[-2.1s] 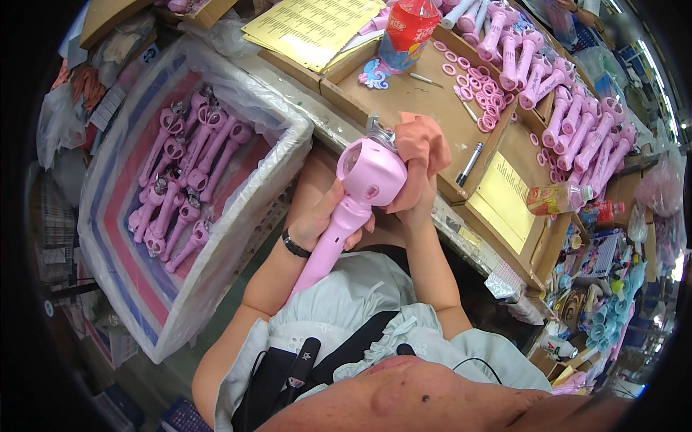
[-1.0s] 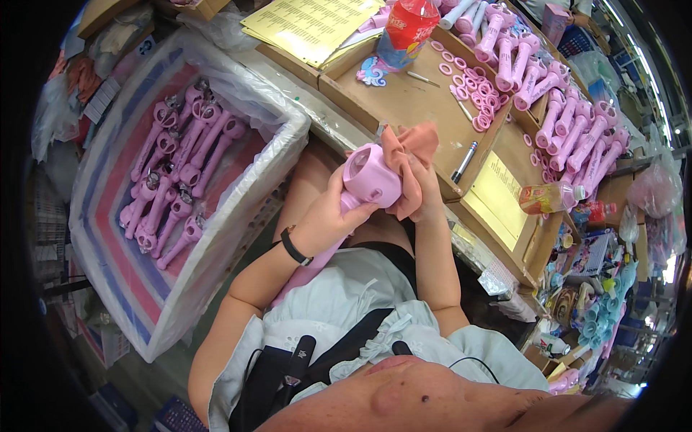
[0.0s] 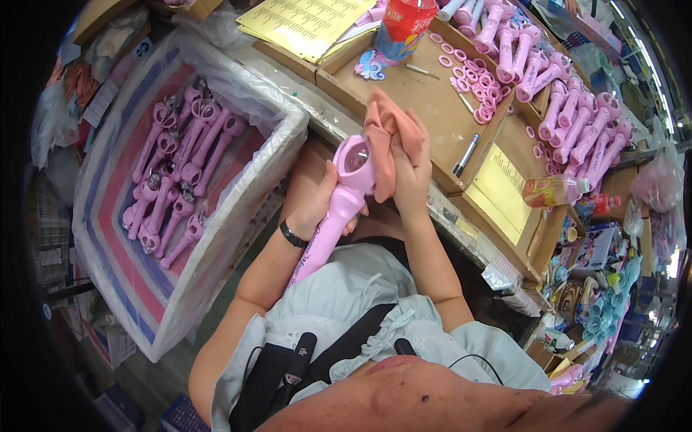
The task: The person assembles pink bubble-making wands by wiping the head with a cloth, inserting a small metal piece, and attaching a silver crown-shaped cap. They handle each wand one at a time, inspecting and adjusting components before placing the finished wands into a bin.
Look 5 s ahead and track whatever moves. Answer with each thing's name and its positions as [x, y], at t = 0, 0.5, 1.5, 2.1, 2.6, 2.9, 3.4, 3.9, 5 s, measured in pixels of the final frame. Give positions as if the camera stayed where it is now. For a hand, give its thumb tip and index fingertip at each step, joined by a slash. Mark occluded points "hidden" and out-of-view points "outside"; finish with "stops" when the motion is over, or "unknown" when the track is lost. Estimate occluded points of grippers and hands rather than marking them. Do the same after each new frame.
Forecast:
pink bubble wand with silver crown: [341, 211] [343, 216] [350, 214] [348, 213] [350, 213] [345, 215] [342, 216] [330, 212] [359, 209]
orange cloth: [389, 135] [415, 162] [423, 164] [415, 173] [415, 171] [421, 167] [406, 171] [441, 117] [422, 107]
small blade with yellow handle: [465, 231] [465, 231] [465, 231] [465, 231] [465, 231] [465, 231] [465, 231] hidden [451, 183]
left hand: [325, 162]/[366, 183] [325, 165]/[375, 185] [347, 190]/[347, 152] [355, 188]/[357, 162] [367, 202]/[349, 161] [341, 172]/[361, 160] [328, 169]/[371, 191] [315, 156]/[366, 185] [358, 144]/[404, 179]
right hand: [390, 147]/[391, 128] [410, 165]/[412, 147] [424, 153]/[406, 133] [413, 178]/[399, 156] [385, 183]/[393, 162] [403, 175]/[403, 155] [376, 185]/[380, 163] [464, 125]/[474, 116] [445, 196]/[454, 187]

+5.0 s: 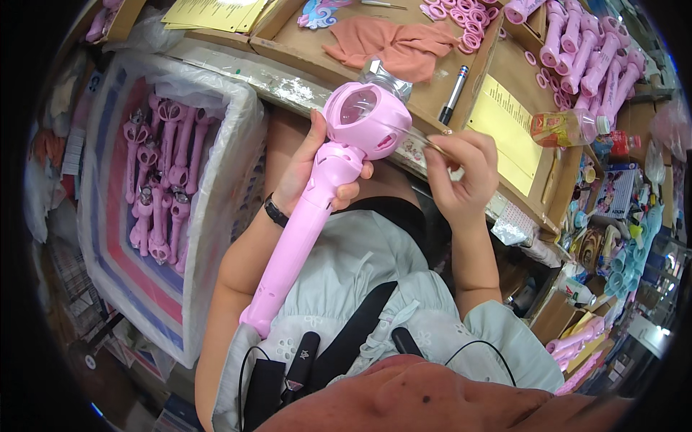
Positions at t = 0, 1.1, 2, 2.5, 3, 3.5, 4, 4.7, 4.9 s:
pink bubble wand with silver crown: [324, 189] hidden [325, 188] [326, 188] [306, 185] [355, 186] [402, 157] [321, 103] [322, 106]
small blade with yellow handle: [427, 144] [396, 136] [391, 134] [419, 122] [533, 158] [521, 250] [519, 271] [473, 276] [508, 263]
right hand: [430, 154]/[438, 143] [407, 140]/[412, 130] [406, 136]/[413, 129] [427, 114]/[434, 110] [518, 179]/[521, 166] [526, 252]/[518, 252] [514, 272]/[522, 270] [471, 277]/[472, 276] [505, 263]/[508, 264]

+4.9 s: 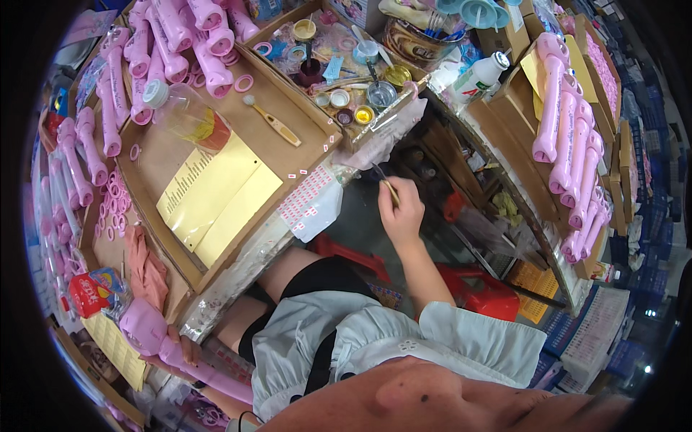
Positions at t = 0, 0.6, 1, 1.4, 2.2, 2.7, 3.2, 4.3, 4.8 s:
pink bubble wand with silver crown: [181, 360] [191, 368] [198, 374] [198, 374] [206, 382] [211, 402] [197, 414] [158, 356] [167, 346]
small blade with yellow handle: [387, 185] [401, 154] [390, 158] [422, 142] [416, 147] [397, 159] [295, 251] hidden [222, 285]
left hand: [142, 354]/[161, 328] [155, 365]/[173, 342] [158, 373]/[179, 351] [161, 375]/[180, 353] [167, 384]/[179, 357] [176, 407]/[178, 377] [166, 418]/[173, 397] [148, 372]/[139, 354] [131, 376]/[128, 330]
right hand: [385, 189]/[389, 186] [407, 159]/[408, 157] [401, 155]/[405, 153] [411, 152]/[415, 149] [417, 140]/[420, 139] [397, 170]/[393, 162] [307, 251]/[292, 241] [228, 372]/[214, 357] [252, 361]/[233, 345]

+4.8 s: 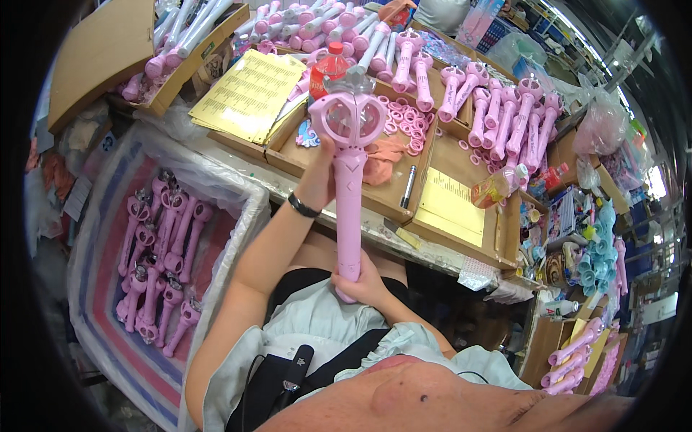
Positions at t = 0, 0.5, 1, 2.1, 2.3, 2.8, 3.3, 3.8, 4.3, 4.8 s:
pink bubble wand with silver crown: [349, 189] [356, 208] [358, 215] [345, 201] [335, 210] [330, 219] [343, 224] stops
left hand: [325, 137]/[361, 144] [328, 149]/[358, 150] [340, 162]/[323, 141] [324, 164]/[303, 145] [283, 174]/[310, 152] [284, 187]/[317, 176] [303, 202]/[326, 188] stops
right hand: [333, 278]/[338, 254] [352, 299]/[348, 276] [384, 296]/[359, 289] [355, 270]/[367, 244] [348, 285]/[348, 258] [436, 184]/[441, 172] [442, 185]/[440, 175] [445, 184]/[444, 176] stops

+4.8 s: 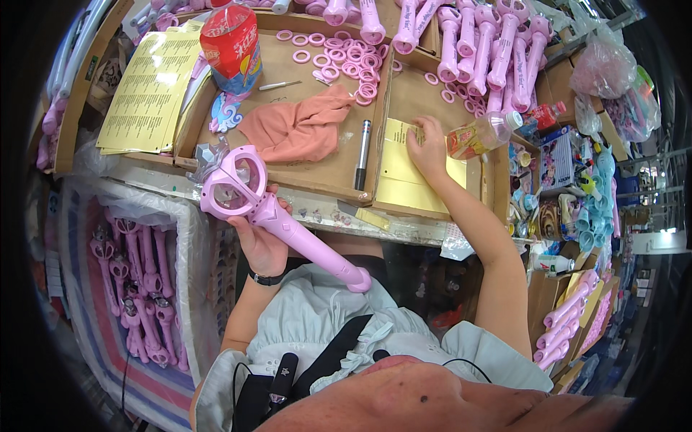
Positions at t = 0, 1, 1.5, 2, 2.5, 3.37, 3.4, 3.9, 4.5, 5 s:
pink bubble wand with silver crown: [285, 228] [284, 227] [284, 227] [284, 227] [284, 227] [282, 251] [282, 252] [279, 262] [280, 273] [259, 251]
clear printed label: hidden hidden hidden hidden hidden [425, 133] [425, 134] [440, 144] [441, 189] [361, 230]
left hand: [224, 222]/[254, 181] [223, 222]/[255, 182] [225, 221]/[254, 181] [224, 222]/[255, 182] [223, 221]/[255, 181] [219, 236]/[262, 205] [218, 237]/[262, 206] [217, 249]/[259, 217] [229, 282]/[259, 232] [207, 288]/[215, 222]
right hand: [413, 131]/[414, 121] [413, 134]/[410, 127] [413, 132]/[411, 122] [414, 134]/[408, 124] [410, 135]/[410, 129] [433, 128]/[437, 126] [433, 130]/[437, 128] [440, 159]/[446, 153] [458, 194]/[463, 194] [391, 233]/[398, 233]

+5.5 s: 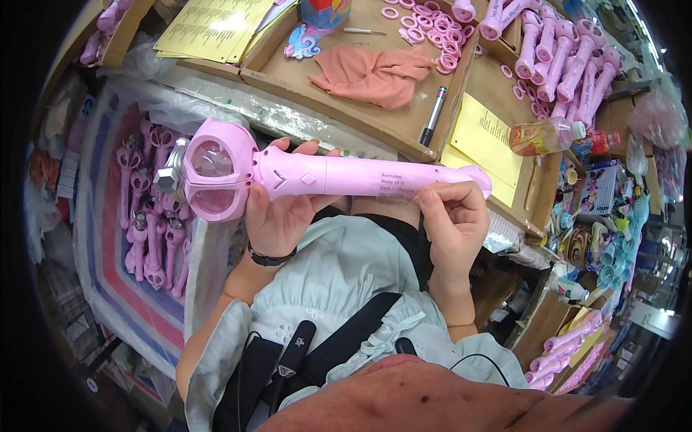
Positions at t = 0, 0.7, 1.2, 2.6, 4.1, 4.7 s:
pink bubble wand with silver crown: [319, 175] [316, 177] hidden [312, 184] [364, 92] [339, 100]
clear printed label: [397, 187] [393, 182] hidden [387, 181] [367, 150] [350, 162]

